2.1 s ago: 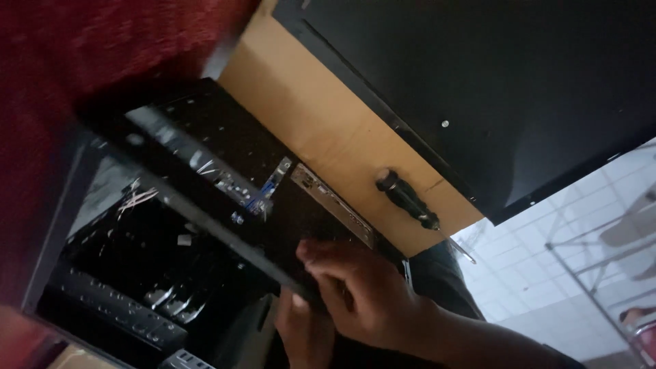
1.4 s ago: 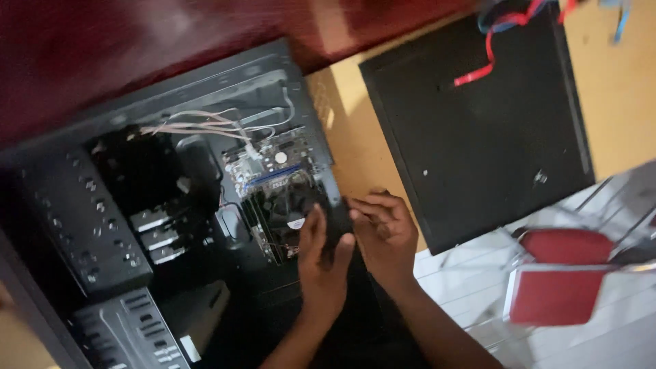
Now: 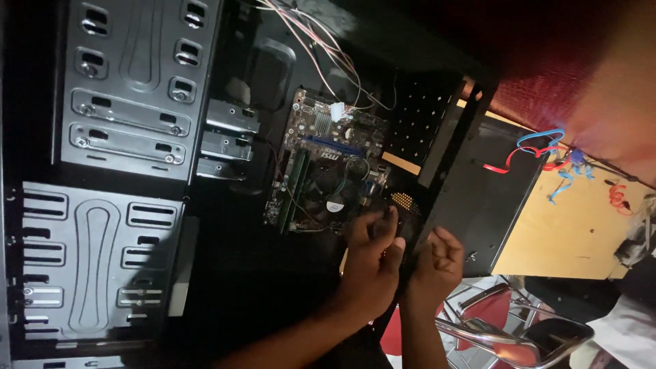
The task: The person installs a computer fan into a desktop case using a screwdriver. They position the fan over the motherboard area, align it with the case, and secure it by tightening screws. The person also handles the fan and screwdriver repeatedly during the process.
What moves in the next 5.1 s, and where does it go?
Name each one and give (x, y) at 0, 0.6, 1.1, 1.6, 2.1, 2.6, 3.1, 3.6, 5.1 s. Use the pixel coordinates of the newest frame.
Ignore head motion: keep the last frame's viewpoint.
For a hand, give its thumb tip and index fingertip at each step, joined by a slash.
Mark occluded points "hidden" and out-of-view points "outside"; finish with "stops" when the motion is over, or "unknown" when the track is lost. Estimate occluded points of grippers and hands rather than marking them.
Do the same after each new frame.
black-handled screwdriver: (396, 244) (396, 244) (396, 244) (396, 244) (396, 244) (403, 230) (511, 273) (502, 260) (483, 234)
black computer case fan: (395, 236) (392, 234) (394, 235) (402, 240) (402, 249) (380, 234) (409, 255) (407, 258) (403, 267)
left hand: (398, 242)/(397, 208) (404, 242)/(402, 213) (415, 251)/(415, 237) (424, 257)/(411, 243) (417, 254)/(413, 243) (389, 243)/(390, 235) (425, 259)/(419, 256) (428, 260)/(417, 262) (441, 287)/(416, 223)
right hand: (430, 243)/(440, 233) (433, 242)/(442, 238) (426, 244)/(435, 232) (416, 238)/(427, 220) (420, 246)/(431, 218) (391, 233)/(406, 222) (541, 278)/(516, 255) (529, 268)/(509, 249) (513, 238)/(501, 220)

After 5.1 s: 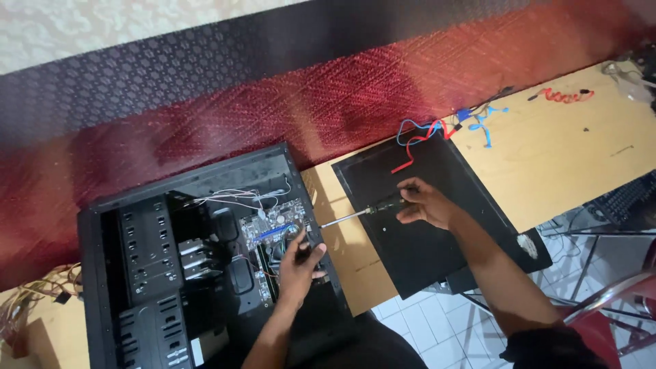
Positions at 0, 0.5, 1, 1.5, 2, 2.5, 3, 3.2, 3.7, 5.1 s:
black-handled screwdriver: (381, 206) (381, 208) (379, 205) (379, 212) (372, 213) (371, 218) (371, 212) stops
black computer case fan: (304, 253) (304, 253) (305, 256) (310, 255) (307, 257) (311, 258) (312, 258) (314, 260) stops
left hand: (324, 246)/(304, 228) (320, 246)/(304, 231) (326, 251)/(301, 232) (333, 254)/(313, 236) (328, 252)/(304, 233) (327, 249)/(300, 232) (326, 249)/(307, 236) (334, 253)/(300, 232) (334, 260)/(307, 240) (336, 261)/(301, 234)
right hand: (402, 192)/(398, 190) (401, 195)/(399, 193) (398, 207)/(393, 194) (389, 215)/(389, 208) (386, 223)/(385, 211) (382, 219)/(376, 211) (382, 226)/(379, 213) (377, 225)/(376, 207) (381, 214)/(373, 205) (380, 222)/(371, 212)

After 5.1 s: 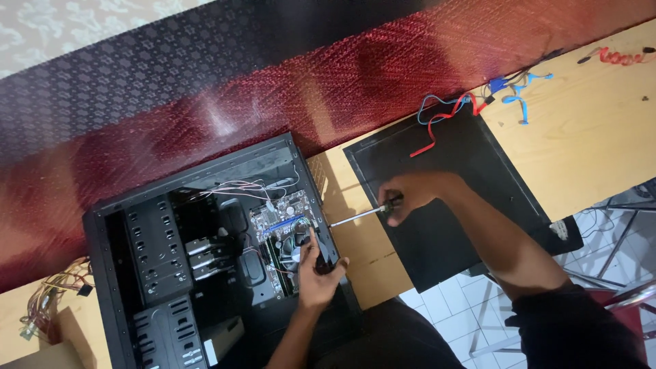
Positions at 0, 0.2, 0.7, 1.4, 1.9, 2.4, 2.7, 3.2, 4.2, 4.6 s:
left hand: (346, 259)/(308, 230) (346, 259)/(308, 229) (346, 259)/(310, 230) (346, 259)/(308, 229) (347, 260)/(308, 229) (331, 249)/(312, 229) (321, 249)/(309, 228) stops
right hand: (393, 221)/(384, 208) (396, 215)/(389, 202) (396, 217)/(388, 201) (395, 216)/(389, 199) (392, 218)/(386, 204) (390, 216)/(384, 207) (388, 211)/(386, 213) (385, 207)/(388, 215) stops

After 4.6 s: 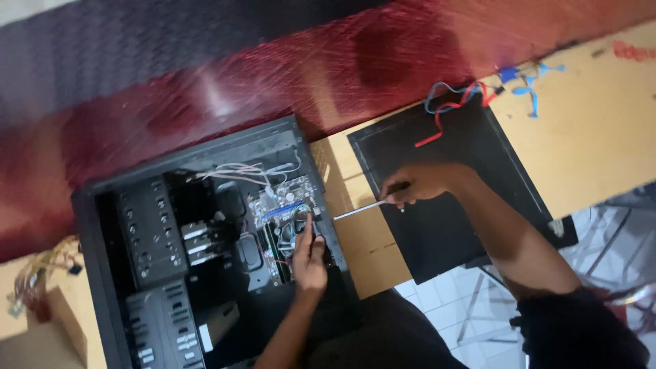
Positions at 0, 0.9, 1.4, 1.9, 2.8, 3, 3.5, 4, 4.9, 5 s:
black-handled screwdriver: (384, 201) (390, 209) (356, 212) (348, 216) (371, 201) (374, 203) (378, 204) stops
black computer case fan: (317, 241) (316, 237) (317, 237) (316, 238) (309, 235) (315, 236) (303, 249) (296, 280) (288, 245) (294, 242)
left hand: (318, 240)/(306, 217) (320, 239)/(310, 216) (321, 242)/(312, 218) (321, 241)/(311, 217) (294, 233)/(294, 214) (294, 233)/(297, 220) (281, 234)/(289, 224) (271, 256)/(291, 243) (290, 248)/(281, 221) (303, 246)/(288, 220)
right hand: (386, 201)/(386, 206) (392, 219)/(386, 210) (339, 218)/(334, 207) (336, 215)/(333, 213) (341, 218)/(348, 206) (346, 217)/(355, 207) (347, 220)/(359, 212) stops

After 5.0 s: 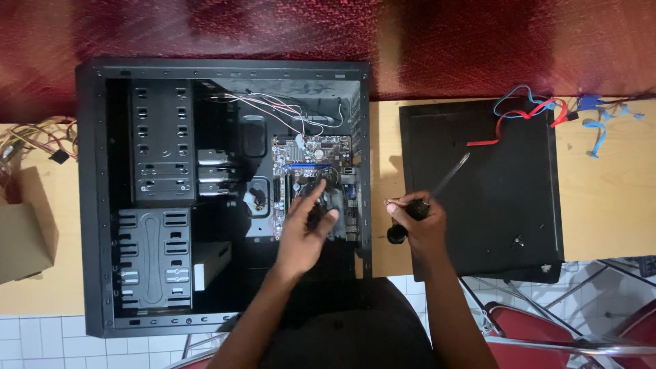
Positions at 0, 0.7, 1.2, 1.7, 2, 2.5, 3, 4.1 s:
black-handled screwdriver: (423, 203) (436, 196) (454, 176) (412, 164) (420, 166) (438, 184) (415, 220) (418, 209)
black computer case fan: (324, 210) (334, 212) (334, 204) (335, 205) (340, 206) (345, 211) (350, 218) hidden
left hand: (333, 218)/(324, 185) (343, 213)/(332, 195) (345, 209)/(334, 187) (347, 207)/(341, 188) (358, 207)/(345, 191) (360, 214)/(350, 194) (367, 222)/(348, 191) (341, 229)/(327, 243)
right hand: (389, 207)/(402, 203) (407, 206)/(422, 201) (421, 205)/(428, 198) (386, 206)/(392, 197) (394, 216)/(401, 207) (407, 217)/(413, 205) (393, 208)/(415, 207) (402, 193)/(420, 196)

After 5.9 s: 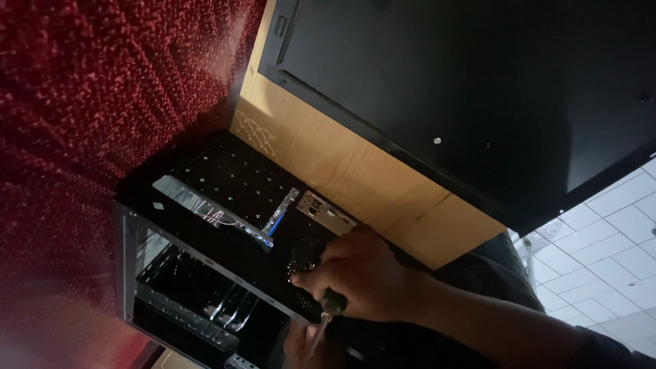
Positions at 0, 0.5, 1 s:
black-handled screwdriver: (330, 309) (336, 333) (346, 322)
right hand: (299, 298)/(306, 287) (312, 317)/(314, 307) (319, 332)/(301, 283)

